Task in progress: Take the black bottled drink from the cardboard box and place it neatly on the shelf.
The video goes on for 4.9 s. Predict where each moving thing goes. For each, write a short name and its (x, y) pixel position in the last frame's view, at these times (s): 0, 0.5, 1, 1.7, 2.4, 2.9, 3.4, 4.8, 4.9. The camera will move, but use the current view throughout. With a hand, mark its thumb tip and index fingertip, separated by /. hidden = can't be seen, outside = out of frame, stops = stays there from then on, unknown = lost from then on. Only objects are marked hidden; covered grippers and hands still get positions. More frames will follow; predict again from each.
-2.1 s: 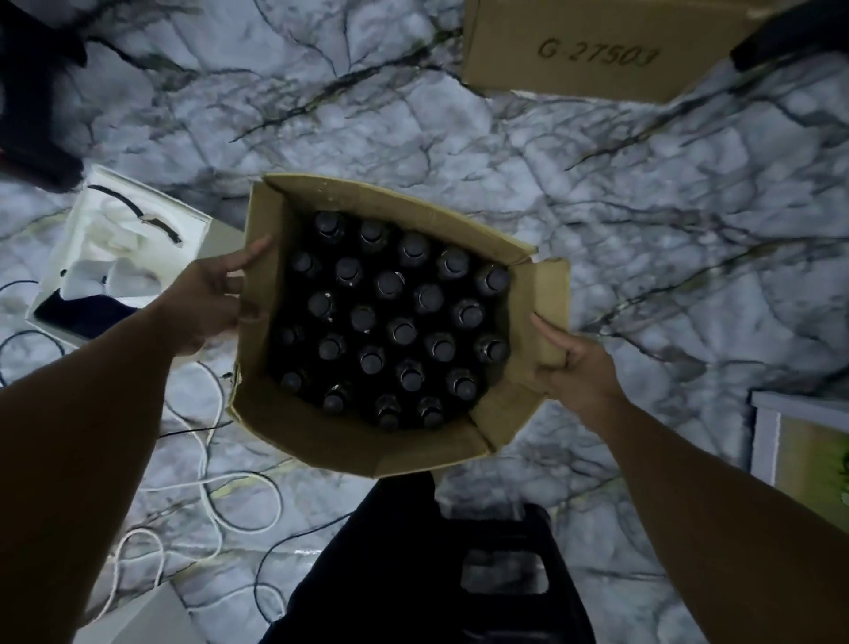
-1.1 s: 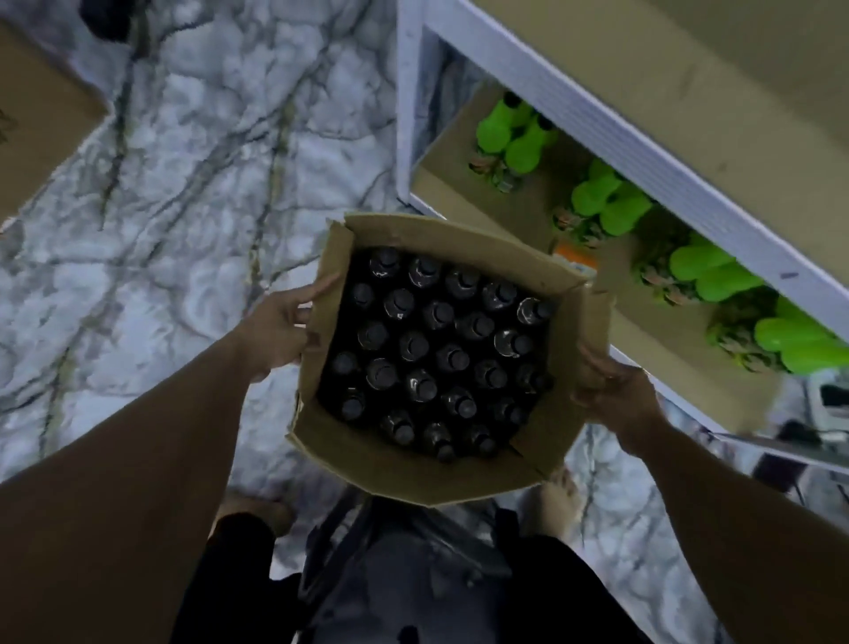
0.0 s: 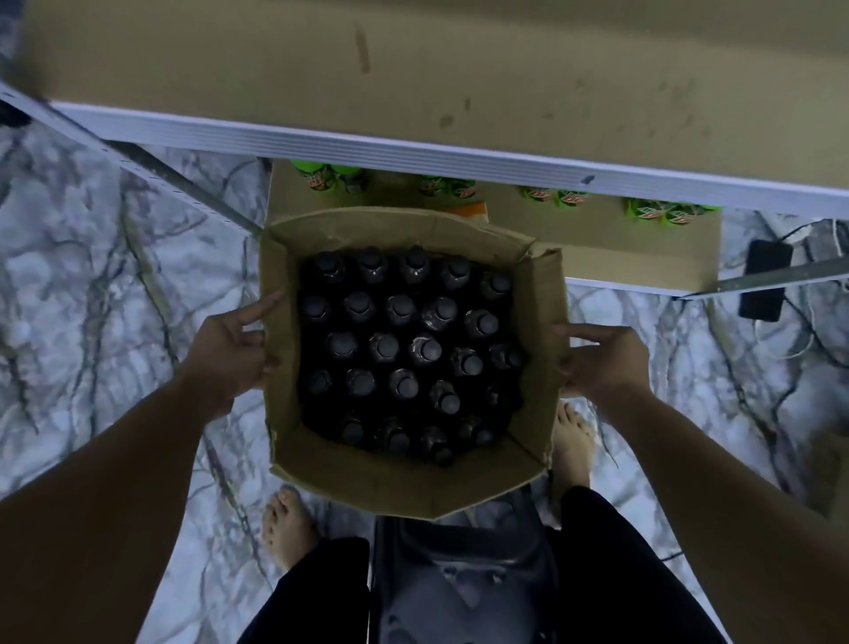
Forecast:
open cardboard box: (409, 359) (399, 364) (384, 346) stops
black drink bottle: (454, 276) (454, 276) (437, 286) (438, 268) (462, 214) (703, 26) outside outside outside
black drink bottle: (494, 288) (494, 288) (481, 289) (480, 275) (524, 220) (825, 33) outside outside outside
left hand: (265, 366)/(291, 302) (326, 337)/(296, 290) (460, 290)/(438, 261) (462, 287)/(446, 269) (532, 245)/(506, 245) unknown
right hand: (575, 371)/(553, 339) (544, 349)/(535, 315) (478, 295)/(500, 271) (481, 300)/(494, 273) (551, 270)/(583, 239) unknown

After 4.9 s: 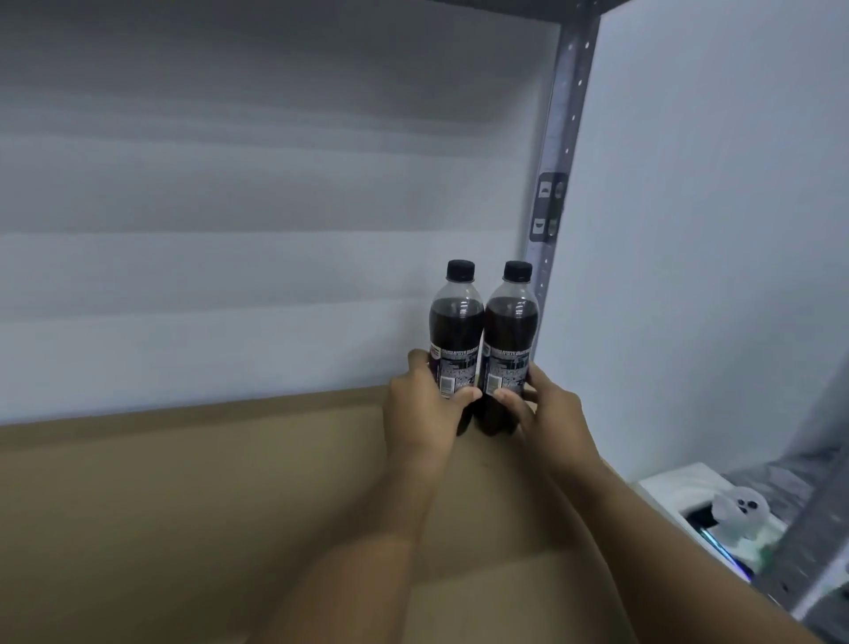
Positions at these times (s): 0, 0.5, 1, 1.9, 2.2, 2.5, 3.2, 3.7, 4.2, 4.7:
black drink bottle: (456, 348) (465, 332) stops
black drink bottle: (508, 349) (513, 333) (508, 326) stops
left hand: (477, 387)/(436, 365) (484, 376)/(446, 371) outside/(358, 600) outside outside outside unknown
right hand: (500, 393)/(500, 370) (499, 385)/(513, 363) (418, 626)/(445, 553) outside outside outside unknown

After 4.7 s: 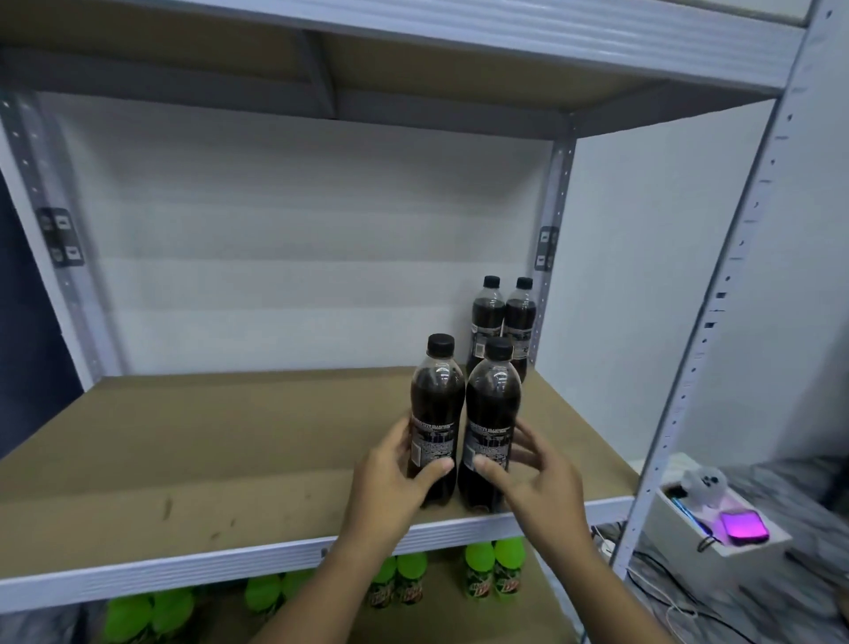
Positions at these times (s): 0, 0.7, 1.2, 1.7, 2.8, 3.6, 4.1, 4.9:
black drink bottle: (435, 420) (454, 365) (452, 347) stops
black drink bottle: (490, 424) (493, 366) (488, 349) stops
black drink bottle: hidden hidden hidden hidden outside outside (237, 618) (391, 431)
black drink bottle: hidden hidden hidden hidden outside outside (309, 621) (442, 434)
left hand: (452, 459)/(433, 409) (460, 409)/(450, 370) (455, 389)/(445, 362) (390, 480)/(379, 451) outside outside (267, 501)/(262, 502) (414, 341)/(402, 353)
right hand: (475, 464)/(501, 418) (490, 403)/(493, 371) (483, 386)/(491, 360) (449, 473)/(473, 445) outside outside (307, 526)/(321, 511) (443, 345)/(450, 339)

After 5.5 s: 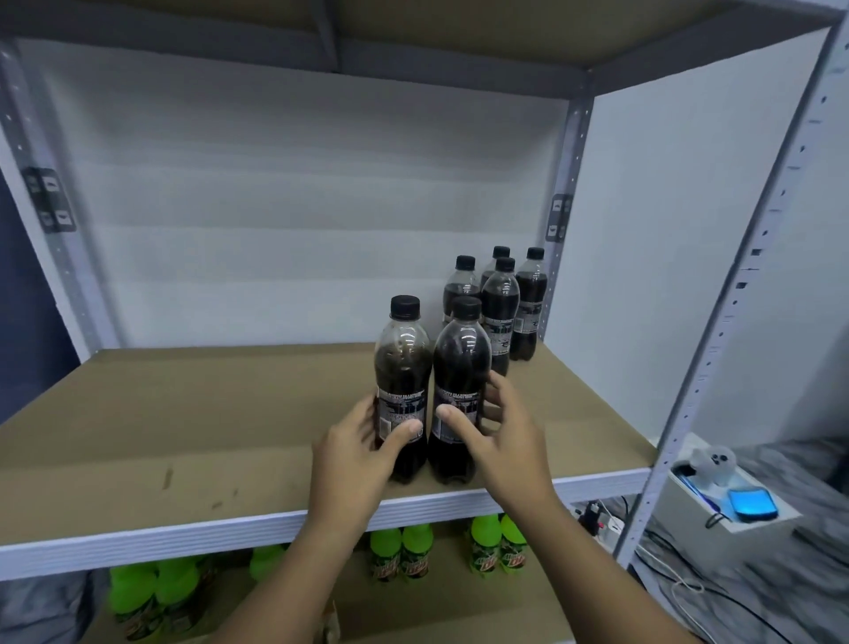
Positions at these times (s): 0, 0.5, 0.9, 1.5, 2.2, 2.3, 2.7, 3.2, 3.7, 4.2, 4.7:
black drink bottle: (402, 389) (479, 363) (523, 342) stops
black drink bottle: (459, 390) (529, 366) (566, 343) stops
black drink bottle: outside outside outside outside outside outside outside outside outside outside (158, 507)
black drink bottle: outside outside outside outside outside outside outside outside outside outside (249, 472)
left hand: (418, 428)/(402, 390) (502, 393)/(475, 360) (546, 367)/(513, 349) (521, 402)/(487, 386) (229, 642)/(205, 620) outside outside outside outside outside (182, 364)/(179, 390)
right hand: (444, 410)/(473, 367) (516, 380)/(530, 348) (557, 357)/(566, 332) (550, 380)/(570, 360) (311, 603)/(330, 575) outside/(280, 626) outside outside outside (53, 597)/(93, 573) (235, 362)/(249, 363)

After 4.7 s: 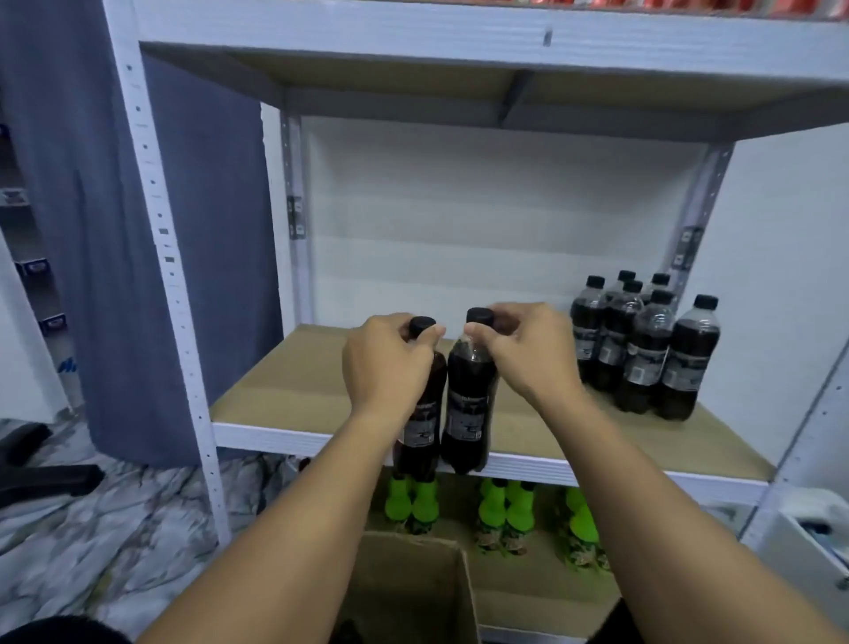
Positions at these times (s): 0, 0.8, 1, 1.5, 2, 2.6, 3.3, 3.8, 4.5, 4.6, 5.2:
black drink bottle: (421, 401) (510, 360) (510, 357) (505, 340) (498, 310) (496, 296) stops
black drink bottle: (470, 392) (547, 372) (548, 371) (541, 350) (528, 317) (529, 303) stops
black drink bottle: hidden hidden hidden hidden hidden hidden hidden (301, 642) (310, 609) (316, 597) (401, 466)
black drink bottle: hidden hidden hidden hidden hidden hidden hidden (336, 640) (351, 607) (355, 598) (450, 472)
left hand: (438, 322)/(431, 337) (531, 312)/(517, 301) (523, 363)/(497, 318) (510, 373)/(494, 343) (499, 334)/(489, 316) (480, 369)/(468, 361) (348, 522)/(337, 499) (308, 632)/(295, 601) (328, 598)/(315, 580) (337, 576)/(322, 558) (425, 385)/(410, 382)
right hand: (468, 324)/(471, 327) (553, 314)/(565, 303) (545, 369)/(573, 349) (523, 383)/(545, 355) (515, 341)/(531, 330) (509, 368)/(523, 359) (388, 501)/(396, 479) outside/(350, 619) (341, 616)/(359, 587) (350, 588)/(366, 565) (443, 399)/(450, 400)

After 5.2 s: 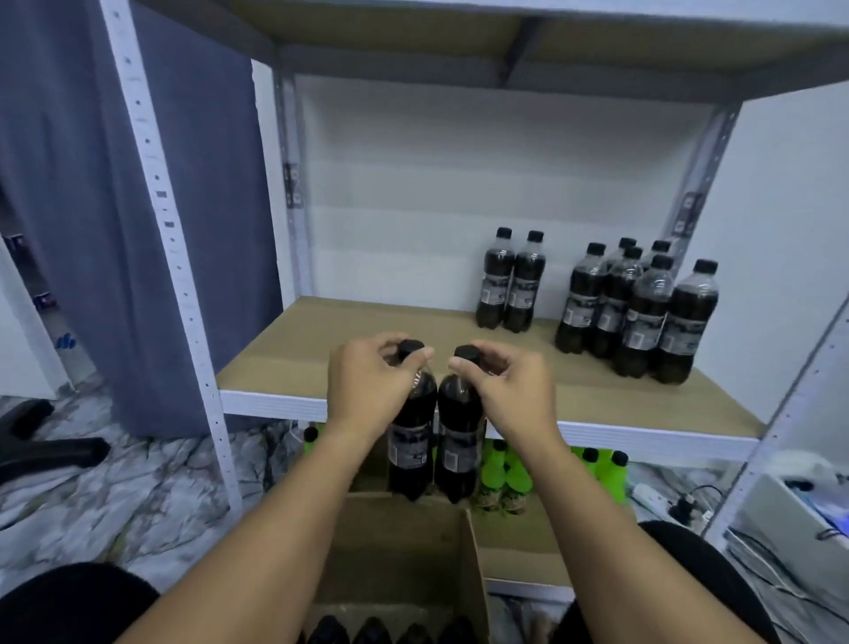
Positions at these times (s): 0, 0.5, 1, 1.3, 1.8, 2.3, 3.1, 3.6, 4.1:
black drink bottle: (411, 422) (478, 336) (485, 333) (483, 332) (478, 310) (475, 294) (477, 282) stops
black drink bottle: (460, 425) (525, 340) (527, 340) (527, 340) (515, 317) (510, 299) (512, 286) stops
left hand: (432, 347)/(416, 345) (505, 250)/(487, 246) (513, 277)/(502, 261) (498, 356)/(484, 326) (485, 334)/(475, 306) (478, 318)/(468, 295) (424, 427)/(415, 408) (335, 637)/(319, 599) outside/(328, 632)
right hand: (450, 360)/(457, 361) (522, 257)/(541, 255) (527, 274)/(546, 267) (517, 369)/(535, 340) (505, 346)/(519, 324) (499, 324)/(512, 314) (455, 411)/(464, 399) (360, 616)/(374, 575) outside/(369, 627)

